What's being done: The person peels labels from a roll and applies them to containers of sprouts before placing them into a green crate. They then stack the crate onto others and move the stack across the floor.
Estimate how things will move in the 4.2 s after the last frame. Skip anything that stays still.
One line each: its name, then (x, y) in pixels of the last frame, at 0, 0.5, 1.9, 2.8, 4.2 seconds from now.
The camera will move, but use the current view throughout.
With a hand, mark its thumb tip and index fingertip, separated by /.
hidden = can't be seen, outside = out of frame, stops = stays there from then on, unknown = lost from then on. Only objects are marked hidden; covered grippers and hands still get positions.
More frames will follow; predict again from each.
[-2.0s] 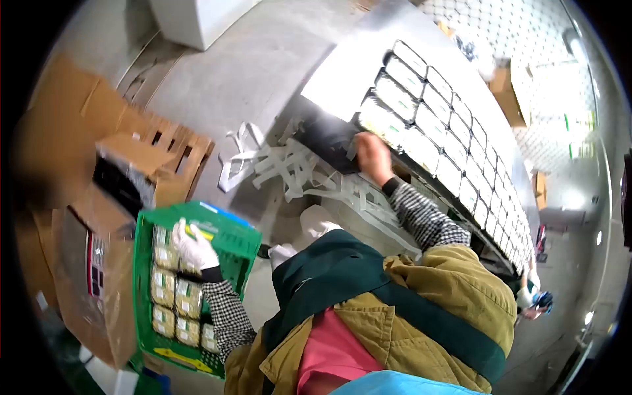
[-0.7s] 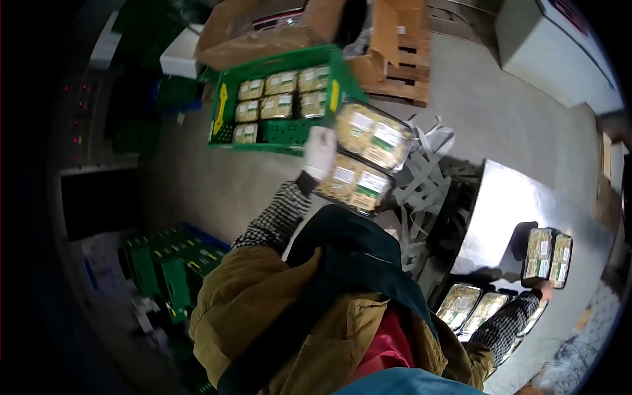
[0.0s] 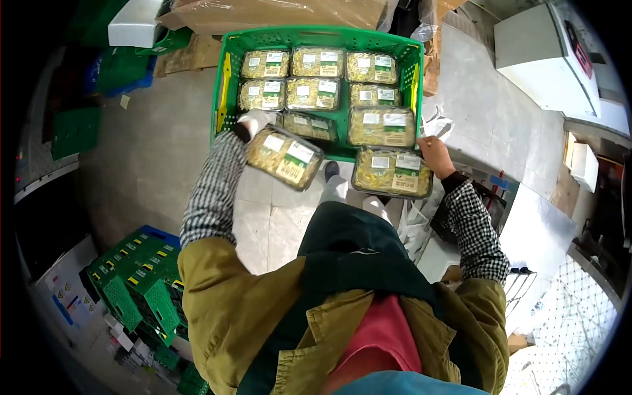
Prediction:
pair of sprout containers: (294, 143) (253, 55) hidden (263, 58) (263, 58)
pair of sprout containers: (387, 150) (321, 72) hidden (318, 58) (318, 58)
pair of sprout containers: hidden hidden (508, 285) (260, 109) hidden
pair of sprout containers: hidden hidden (529, 290) (522, 222) hidden
pair of sprout containers: (480, 314) (480, 314) (480, 314) hidden (466, 286)
left hand: (271, 118)/(266, 119) (244, 48)/(229, 36) (509, 257)/(506, 253) (224, 95)/(223, 100) (473, 274)/(477, 263)
right hand: (419, 139)/(421, 147) (345, 46)/(349, 51) (524, 284)/(527, 288) (544, 229)/(541, 228) (494, 287)/(499, 293)

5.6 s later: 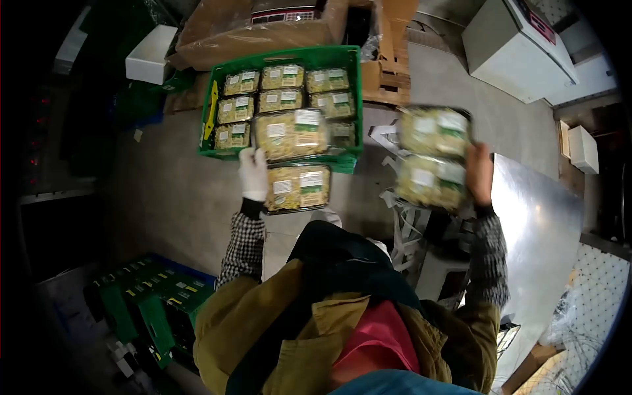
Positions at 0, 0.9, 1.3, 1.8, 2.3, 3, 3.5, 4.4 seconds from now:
pair of sprout containers: (294, 161) (249, 143) (281, 64) hidden hidden hidden hidden hidden
pair of sprout containers: (433, 158) (325, 112) (327, 118) (327, 118) (327, 118) (327, 118) (327, 118) hidden
pair of sprout containers: (488, 344) (488, 344) (488, 344) (488, 344) (468, 349) (466, 304) (324, 230) (252, 142)
pair of sprout containers: (498, 336) (498, 336) (498, 336) (498, 336) (498, 336) (493, 316) (487, 261) (325, 84)
left hand: (260, 150)/(254, 152) (239, 122)/(238, 114) (267, 80)/(260, 68) (379, 180)/(383, 165) (472, 331)/(476, 321) (467, 280)/(464, 276) (293, 209)/(287, 206) (221, 132)/(220, 128)
right hand: (472, 147)/(472, 146) (324, 112)/(339, 93) (303, 93)/(303, 67) (395, 211)/(403, 201) (489, 347)/(495, 352) (492, 329)/(494, 330) (504, 259)/(512, 256) (249, 116)/(252, 109)

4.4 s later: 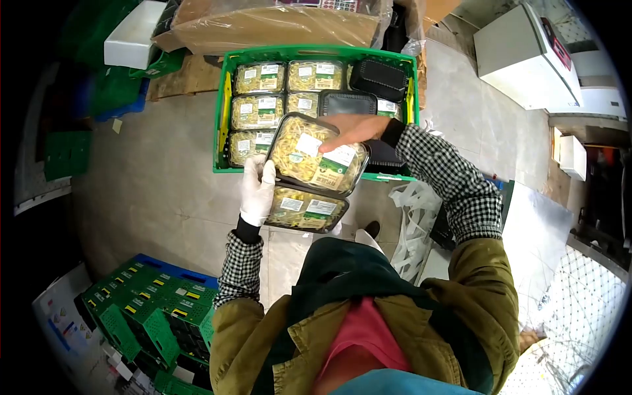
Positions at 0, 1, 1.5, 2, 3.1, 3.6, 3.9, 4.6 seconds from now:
pair of sprout containers: (311, 178) (302, 121) (316, 97) stops
pair of sprout containers: (455, 360) (455, 360) (455, 360) (455, 360) (454, 304) (303, 279) (237, 260) (258, 235)
pair of sprout containers: (480, 352) (480, 352) (480, 352) (480, 352) (489, 328) (450, 238) (251, 108) (253, 93)
left hand: (271, 165)/(266, 158) (280, 90)/(277, 77) (332, 123)/(325, 103) (459, 339)/(466, 333) (457, 292)/(453, 289) (272, 273)/(265, 270) (202, 267)/(202, 268) (229, 206)/(214, 188)
right hand: (322, 153)/(310, 132) (308, 132)/(308, 101) (385, 210)/(392, 195) (472, 360)/(475, 365) (494, 337)/(496, 339) (471, 253)/(478, 244) (271, 124)/(259, 121) (307, 187)/(295, 141)

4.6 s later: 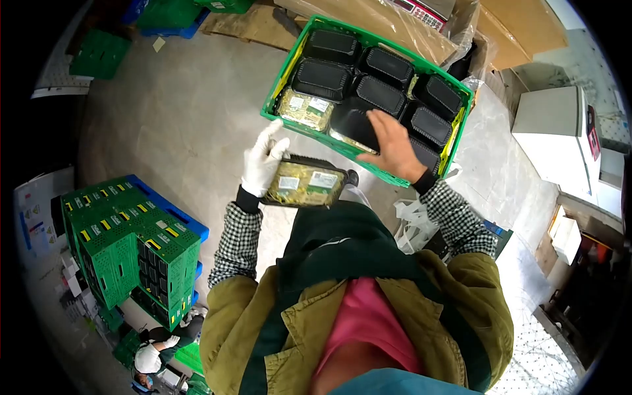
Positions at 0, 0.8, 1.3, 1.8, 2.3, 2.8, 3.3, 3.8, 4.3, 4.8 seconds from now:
green plastic crate: (367, 101) (371, 97) (377, 107) (273, 187) (172, 285) (147, 299) (140, 286) (133, 282) (132, 274) (132, 274)
pair of sprout containers: (301, 181) (305, 107) hidden hidden hidden hidden hidden hidden hidden hidden
left hand: (288, 143)/(280, 121) (299, 81)/(278, 58) (294, 84)/(285, 91) (208, 253)/(219, 256) (169, 333)/(181, 333) (148, 332)/(155, 331) (143, 309)/(145, 309) (158, 316)/(162, 313) (151, 300)/(155, 300) (171, 240)/(174, 242)
right hand: (363, 156)/(372, 113) (426, 132)/(440, 126) (459, 133)/(461, 142) (355, 113)/(367, 119) (150, 242)/(158, 241) (124, 261)/(128, 260) (132, 259)/(135, 253) (145, 276)/(140, 270) (148, 279)/(142, 269) (205, 241)/(210, 238)

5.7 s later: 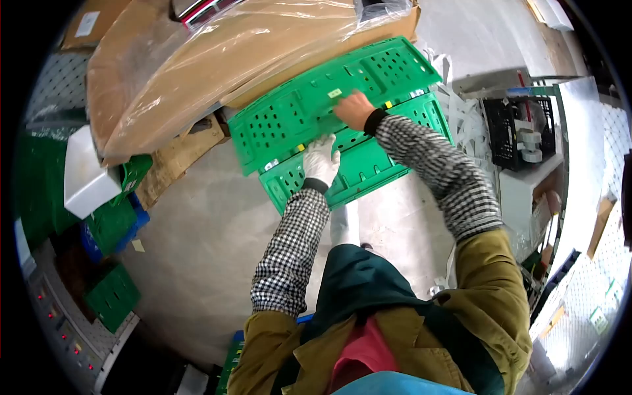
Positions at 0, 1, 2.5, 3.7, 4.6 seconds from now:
green plastic crate: (341, 123) (353, 134) (581, 230) (584, 224) (584, 224)
pair of sprout containers: hidden hidden (564, 300) (578, 320) (606, 221)
pair of sprout containers: hidden hidden (557, 318) (544, 305) (591, 218)
left hand: (336, 152)/(330, 136) (240, 188)/(237, 187) (610, 203)/(608, 209) (582, 308)/(584, 306) (598, 223)/(600, 217)
right hand: (345, 114)/(346, 115) (462, 95)/(469, 89) (586, 271)/(590, 267) (548, 310)/(545, 312) (591, 216)/(589, 216)

